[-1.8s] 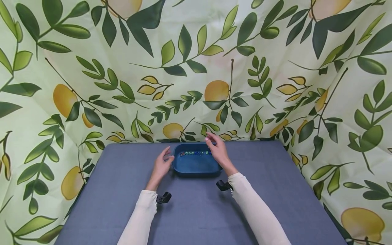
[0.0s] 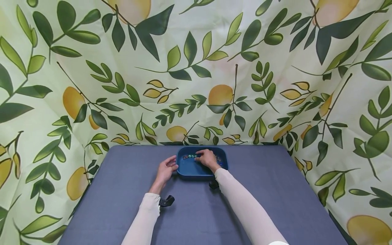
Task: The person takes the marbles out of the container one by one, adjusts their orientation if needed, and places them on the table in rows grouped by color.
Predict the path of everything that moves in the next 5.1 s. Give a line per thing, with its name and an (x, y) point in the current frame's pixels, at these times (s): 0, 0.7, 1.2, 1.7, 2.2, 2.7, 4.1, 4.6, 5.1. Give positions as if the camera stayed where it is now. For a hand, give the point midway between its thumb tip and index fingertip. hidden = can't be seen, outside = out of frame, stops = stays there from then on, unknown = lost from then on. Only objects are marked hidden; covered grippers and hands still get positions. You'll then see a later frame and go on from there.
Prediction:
green glass marble: (195, 156) (196, 157) (197, 154) (198, 151) (198, 159) (194, 171) (183, 188) stops
right hand: (196, 157) (197, 158) (199, 154) (199, 152) (199, 160) (195, 173) (183, 190) (185, 189) (197, 180)

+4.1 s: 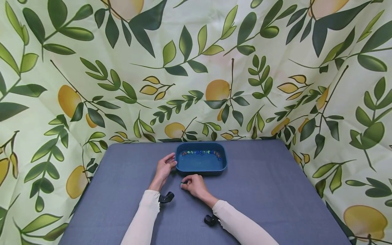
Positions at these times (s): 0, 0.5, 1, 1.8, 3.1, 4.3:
right hand: (182, 186) (184, 185) (196, 176) (210, 148) (206, 152) (207, 150)

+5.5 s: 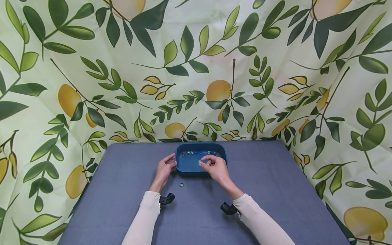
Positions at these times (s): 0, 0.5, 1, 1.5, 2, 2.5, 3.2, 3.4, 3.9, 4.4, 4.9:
green glass marble: (200, 162) (194, 178) (192, 182) (190, 184) stops
right hand: (201, 163) (195, 179) (192, 185) (191, 186) (191, 186) (194, 185) (201, 156) (201, 148) (198, 144) (195, 149) (193, 152)

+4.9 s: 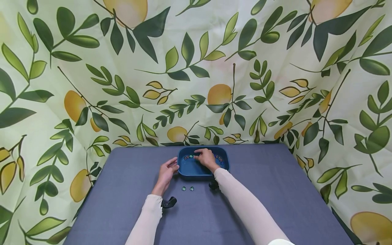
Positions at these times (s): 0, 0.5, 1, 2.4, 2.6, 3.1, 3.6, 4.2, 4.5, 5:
green glass marble: (194, 157) (194, 157) (195, 156) (200, 156) (199, 161) (200, 176) (200, 186) stops
right hand: (195, 155) (195, 157) (196, 158) (201, 157) (200, 162) (201, 177) (202, 189) stops

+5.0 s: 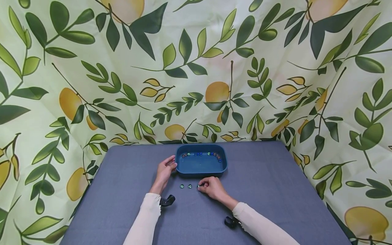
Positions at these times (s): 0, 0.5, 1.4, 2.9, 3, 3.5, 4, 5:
right hand: (200, 189) (202, 188) (204, 162) (191, 151) (191, 152) (190, 154) (188, 155) (194, 155)

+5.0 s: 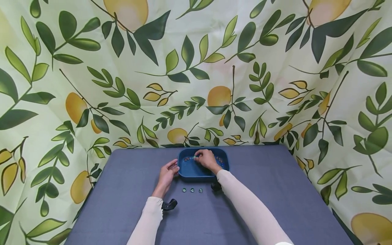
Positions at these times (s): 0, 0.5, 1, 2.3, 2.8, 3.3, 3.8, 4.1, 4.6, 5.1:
green glass marble: (195, 158) (196, 157) (199, 160) (209, 184) (209, 187) (208, 189) stops
right hand: (196, 158) (197, 157) (200, 161) (211, 186) (211, 190) (210, 192) (210, 192) (211, 191) (215, 192) (217, 180)

